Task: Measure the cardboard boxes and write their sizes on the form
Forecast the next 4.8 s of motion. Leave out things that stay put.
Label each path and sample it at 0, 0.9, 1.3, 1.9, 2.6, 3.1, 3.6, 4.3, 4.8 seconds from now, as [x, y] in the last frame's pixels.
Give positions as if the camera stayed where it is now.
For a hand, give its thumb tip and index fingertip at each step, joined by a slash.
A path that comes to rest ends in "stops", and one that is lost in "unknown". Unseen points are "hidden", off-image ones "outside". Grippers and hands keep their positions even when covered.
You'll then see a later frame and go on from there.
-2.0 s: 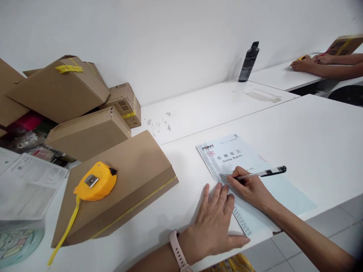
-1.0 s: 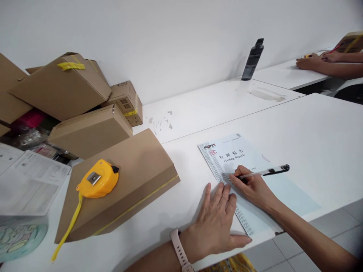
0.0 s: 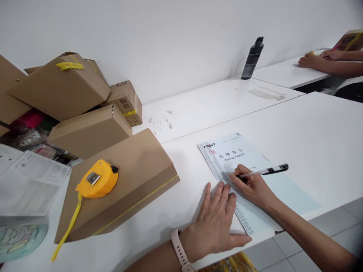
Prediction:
black and clear pen: [260, 172] [261, 171] [260, 171] [261, 170] [261, 186] [247, 226] [247, 226] [247, 226] hidden
yellow tape measure: [98, 180] [98, 180] [98, 180] [98, 180] [98, 180] [108, 178] [130, 191] [60, 197] [71, 191]
left hand: [258, 240]/[236, 195] [258, 240]/[235, 194] [260, 242]/[236, 194] [261, 242]/[236, 194] [262, 244]/[237, 194] [122, 185]/[98, 172] [23, 255]/[109, 205] outside/[28, 204] [27, 200]/[48, 193]
right hand: [228, 174]/[238, 182] [229, 174]/[239, 182] [231, 173]/[240, 182] [231, 173]/[240, 181] [237, 168]/[232, 166] unknown

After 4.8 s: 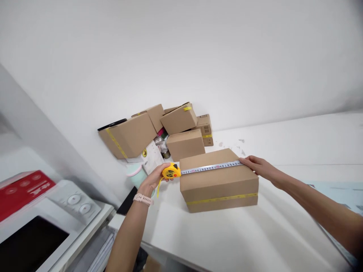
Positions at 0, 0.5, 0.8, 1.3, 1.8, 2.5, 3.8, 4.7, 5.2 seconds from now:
yellow tape measure: [171, 172] [169, 174] [169, 174] [178, 190] [194, 217] [225, 199] [242, 219] [178, 230] [179, 230]
right hand: [237, 158]/[244, 167] [238, 157]/[243, 169] [236, 158]/[242, 168] [235, 157]/[238, 166] [232, 147]/[235, 150] [219, 154]/[208, 149] [220, 156]/[207, 154] [224, 160]/[215, 158] unknown

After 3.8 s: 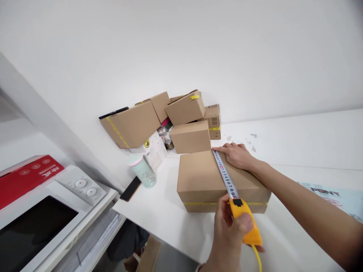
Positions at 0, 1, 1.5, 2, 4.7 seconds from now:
yellow tape measure: [244, 222] [176, 225] [178, 223] [177, 204] [230, 260]
flat cardboard box with yellow tape seam: [221, 182] [221, 182] [221, 182] [251, 198] [233, 185]
left hand: [255, 218]/[243, 199] [176, 242]/[168, 200] [175, 226]/[173, 203] [178, 203]/[172, 182] [217, 245]/[233, 233]
right hand: [226, 153]/[212, 149] [231, 157]/[220, 154] unknown

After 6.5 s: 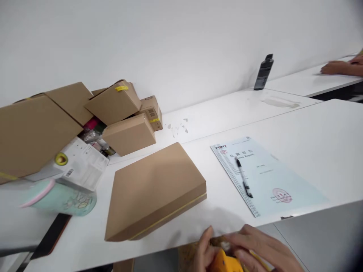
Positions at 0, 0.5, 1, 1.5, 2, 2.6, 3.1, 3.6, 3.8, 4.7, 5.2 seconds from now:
black and clear pen: [243, 176] [246, 178] [274, 164] [268, 160] [269, 163] [269, 165] [269, 166] [269, 165] [268, 165] [270, 163] [271, 168]
yellow tape measure: [208, 250] [155, 188] [151, 185] stops

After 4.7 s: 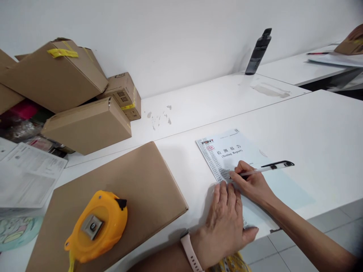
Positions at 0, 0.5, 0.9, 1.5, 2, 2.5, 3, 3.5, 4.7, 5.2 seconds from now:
black and clear pen: [263, 169] [266, 177] [266, 171] [261, 171] [260, 170] [261, 169] [261, 168] [260, 168] [245, 193] [245, 193]
yellow tape measure: [98, 227] [98, 227] [98, 227] [98, 227] [98, 227] [98, 227] [98, 227] [98, 227] [103, 221] outside
left hand: [260, 226]/[237, 188] [259, 226]/[237, 189] [259, 226]/[237, 189] [259, 226]/[237, 189] [259, 227]/[237, 190] [259, 226]/[236, 189] [259, 227]/[237, 189] [259, 227]/[237, 189] [124, 240]/[83, 213] unknown
right hand: [228, 172]/[240, 178] [229, 169]/[233, 170] [230, 172]/[238, 178] [229, 173]/[236, 179] [229, 173]/[236, 179] [230, 172]/[236, 178] [230, 173]/[238, 179] [230, 172]/[237, 177] [253, 162]/[242, 152] outside

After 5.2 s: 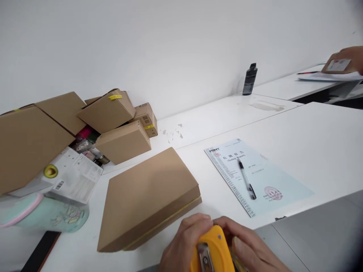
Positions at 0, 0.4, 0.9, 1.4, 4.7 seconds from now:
yellow tape measure: [212, 252] [113, 267] [80, 233] [98, 210] hidden
right hand: [224, 236]/[208, 239] [225, 177]/[228, 198] [181, 157]/[191, 169] [178, 165]/[184, 173] [200, 174]/[192, 168]

